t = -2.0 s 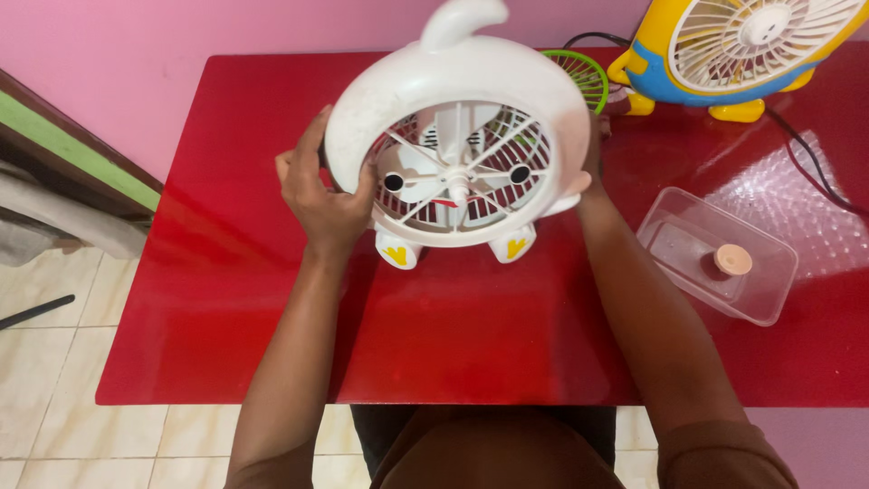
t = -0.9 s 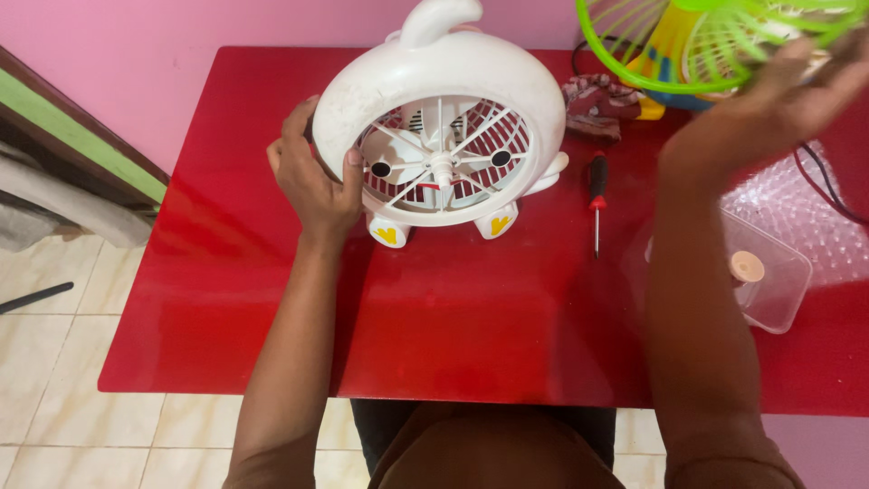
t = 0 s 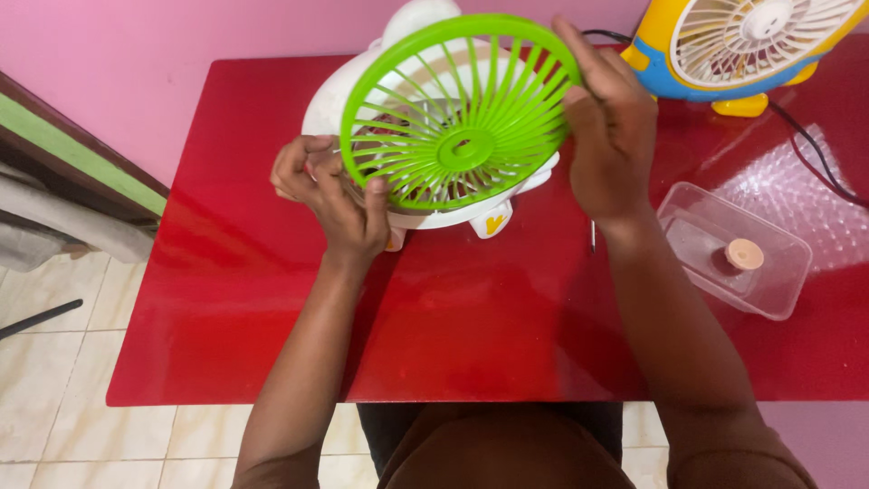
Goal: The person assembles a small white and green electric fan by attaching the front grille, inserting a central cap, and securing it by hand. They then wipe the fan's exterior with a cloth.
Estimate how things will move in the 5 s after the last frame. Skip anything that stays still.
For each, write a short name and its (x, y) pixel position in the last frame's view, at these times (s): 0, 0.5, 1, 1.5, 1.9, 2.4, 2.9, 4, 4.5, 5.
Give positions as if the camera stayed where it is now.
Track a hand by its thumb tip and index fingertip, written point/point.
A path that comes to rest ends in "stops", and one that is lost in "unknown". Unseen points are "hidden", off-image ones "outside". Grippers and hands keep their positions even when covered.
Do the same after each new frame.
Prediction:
white penguin-shaped fan: (432, 136) (432, 136) (432, 136) (439, 141) (440, 141) (438, 142) (442, 138) (442, 137) (458, 137) (482, 139)
green round fan grille: (462, 122) (449, 183) (446, 179) (443, 172) (443, 170) (444, 170) (446, 166) (448, 164) (465, 166) (481, 168)
left hand: (384, 176)/(351, 155) (388, 185)/(343, 178) (396, 184)/(344, 156) (414, 190)/(328, 111) (418, 190)/(327, 111) (412, 189)/(320, 97) (419, 185)/(325, 95) (429, 185)/(327, 93) (435, 181)/(339, 101) (436, 184)/(360, 108)
right hand: (569, 96)/(566, 24) (527, 190)/(552, 171) (518, 185)/(545, 169) (509, 178)/(541, 157) (509, 171)/(559, 85) (486, 188)/(528, 72) (490, 184)/(531, 78) (484, 181)/(549, 56) (501, 179)/(556, 48) (538, 150)/(577, 40)

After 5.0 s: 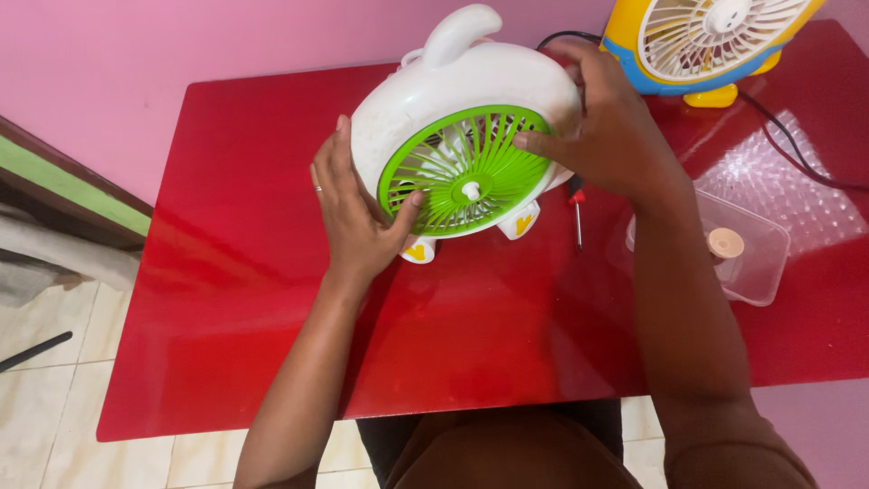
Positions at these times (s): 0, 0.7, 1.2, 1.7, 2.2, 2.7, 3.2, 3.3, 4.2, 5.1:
white penguin-shaped fan: (464, 144) (465, 142) (465, 140) (420, 148) (431, 134) (471, 144) (541, 141) (541, 147) (541, 147) (451, 159)
green round fan grille: (466, 173) (468, 170) (468, 168) (431, 179) (440, 165) (478, 178) (532, 182) (531, 186) (531, 186) (444, 198)
small round white cap: (725, 243) (725, 243) (725, 243) (725, 243) (725, 243) (729, 228) (701, 198) (699, 215) (720, 211) (747, 203)
clear plastic container: (711, 242) (711, 242) (711, 242) (711, 242) (711, 242) (711, 242) (740, 248) (737, 251) (728, 237) (736, 226)
left hand: (422, 190)/(341, 120) (414, 186)/(340, 119) (412, 186)/(341, 120) (377, 180)/(328, 150) (392, 171)/(345, 145) (462, 191)/(433, 153) (571, 255)/(567, 210) (604, 277)/(611, 238) (611, 273)/(617, 254) (415, 168)/(408, 125)
right hand: (520, 152)/(551, 43) (557, 169)/(606, 44) (564, 191)/(593, 70) (724, 133)/(810, 18) outside (735, 238)/(746, 228) (697, 209)/(709, 196) (704, 219)/(718, 208) (726, 214)/(737, 196) (747, 202)/(765, 193)

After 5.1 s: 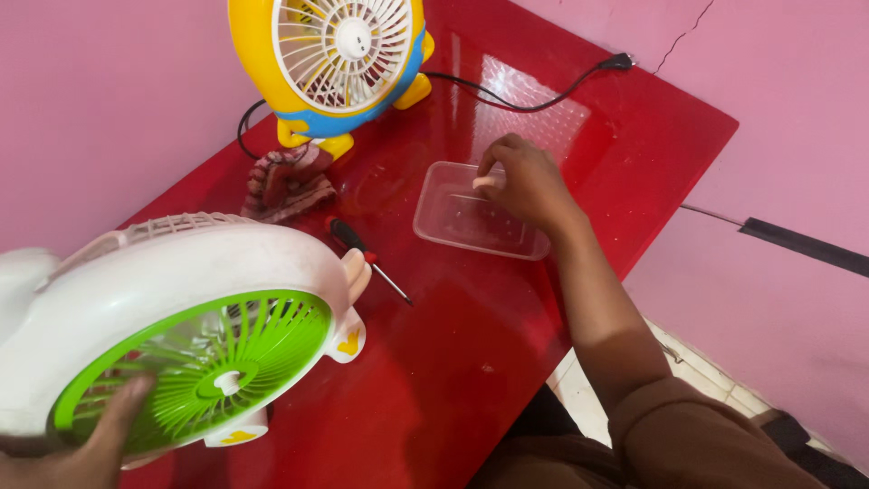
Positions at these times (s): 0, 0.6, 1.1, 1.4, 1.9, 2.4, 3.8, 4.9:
white penguin-shaped fan: (174, 337) (245, 257) (292, 231) (292, 231) (281, 233) (304, 223) (284, 240) (253, 273)
green round fan grille: (198, 375) (286, 280) (333, 248) (333, 248) (325, 251) (345, 239) (313, 263) (280, 295)
small round white cap: (485, 182) (474, 168) (488, 168) (465, 176) (389, 259) (375, 251) (483, 194) (487, 191)
clear plastic container: (483, 211) (492, 204) (500, 200) stops
left hand: (143, 368)/(102, 331) (217, 318)/(135, 314) (348, 340)/(305, 345) (388, 360)/(391, 342) (269, 362)/(199, 335) (323, 335)/(237, 332) (271, 328)/(186, 323) (249, 363)/(156, 367)
right hand: (479, 187)/(486, 172) (475, 187)/(482, 176) (483, 192)/(482, 157) (456, 203)/(460, 163) (388, 275)/(386, 245) (373, 268)/(372, 239) (480, 201)/(484, 179) (384, 323)/(389, 317)

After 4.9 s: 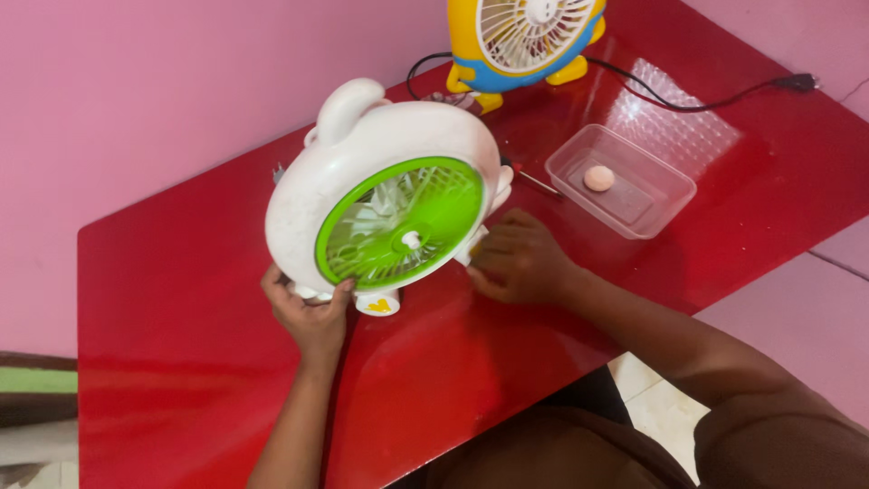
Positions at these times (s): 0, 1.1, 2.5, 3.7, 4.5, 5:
white penguin-shaped fan: (384, 201) (390, 207) (390, 206) (400, 196) (398, 215) (398, 220)
green round fan grille: (401, 224) (404, 230) (405, 231) (412, 218) (414, 245) (416, 249)
left hand: (352, 278)/(288, 258) (345, 278)/(291, 261) (338, 279)/(293, 261) (325, 283)/(279, 261) (332, 318)/(287, 295) (331, 319)/(286, 296)
right hand: (474, 272)/(480, 268) (488, 256)/(492, 252) (482, 253)/(483, 200) (455, 261)/(463, 225) (501, 197)/(515, 160) (522, 184)/(539, 147)

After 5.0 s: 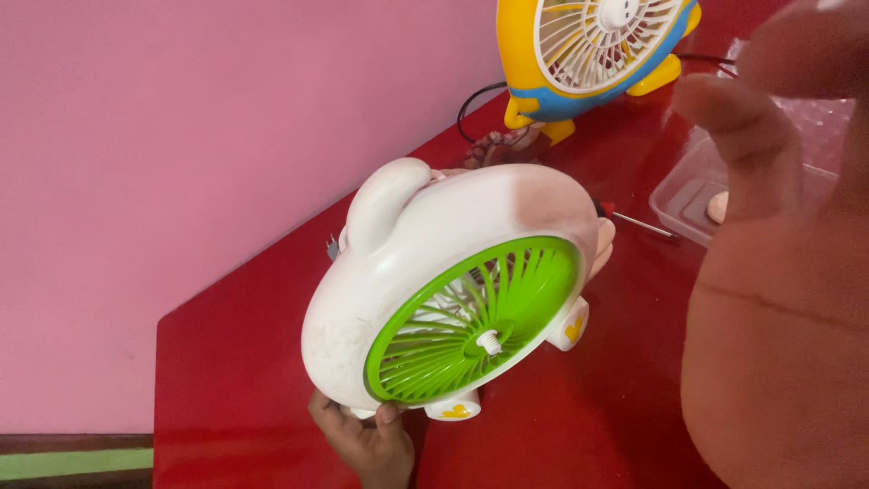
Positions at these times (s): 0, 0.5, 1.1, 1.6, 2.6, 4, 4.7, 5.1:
white penguin-shaped fan: (449, 288) (453, 249) (413, 298) (431, 250) (414, 261) (407, 260) (411, 264) (409, 254)
green round fan grille: (475, 323) (473, 284) (439, 329) (454, 280) (445, 274) (436, 270) stops
small round white cap: (720, 208) (720, 208) (720, 208) (720, 208) (506, 255) (455, 302) (460, 298) (458, 293)
left hand: (388, 402)/(338, 374) (384, 360)/(336, 335) (369, 409)/(319, 381) (400, 341)/(332, 327) (406, 349)/(344, 353) (408, 354)/(349, 355) (436, 362)/(388, 374) (471, 348)/(459, 310)
right hand: (641, 299)/(661, 238) (608, 317)/(622, 261) (588, 328)/(602, 274) (602, 183)/(619, 153) (516, 264)/(516, 225) (465, 305)/(460, 289) (460, 312)/(471, 276) (466, 308)/(470, 278)

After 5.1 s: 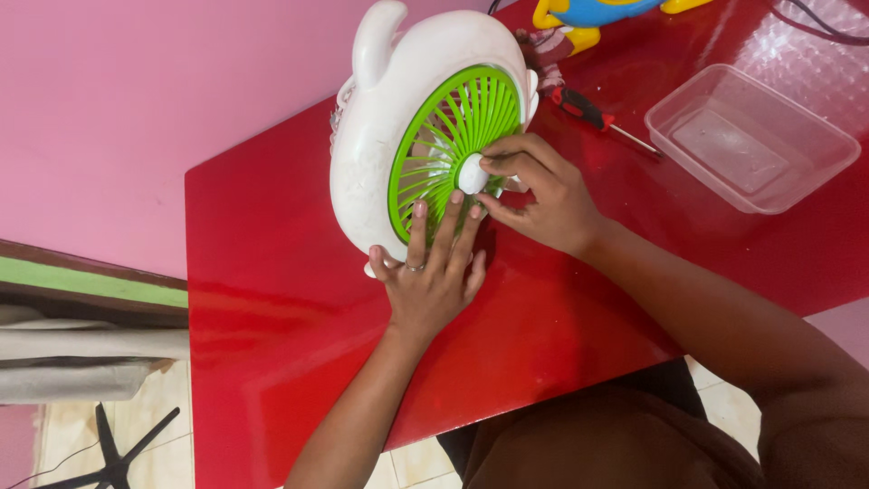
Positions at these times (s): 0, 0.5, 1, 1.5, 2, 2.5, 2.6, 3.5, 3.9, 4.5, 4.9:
right hand: (479, 199)/(487, 166) (479, 195)/(494, 168) (483, 193)/(489, 160) (483, 186)/(483, 154) (480, 185)/(496, 171) (481, 184)/(501, 175) (483, 182)/(498, 162) (480, 180)/(490, 161) (482, 177)/(495, 163) (480, 181)/(491, 166) (485, 187)/(492, 161)

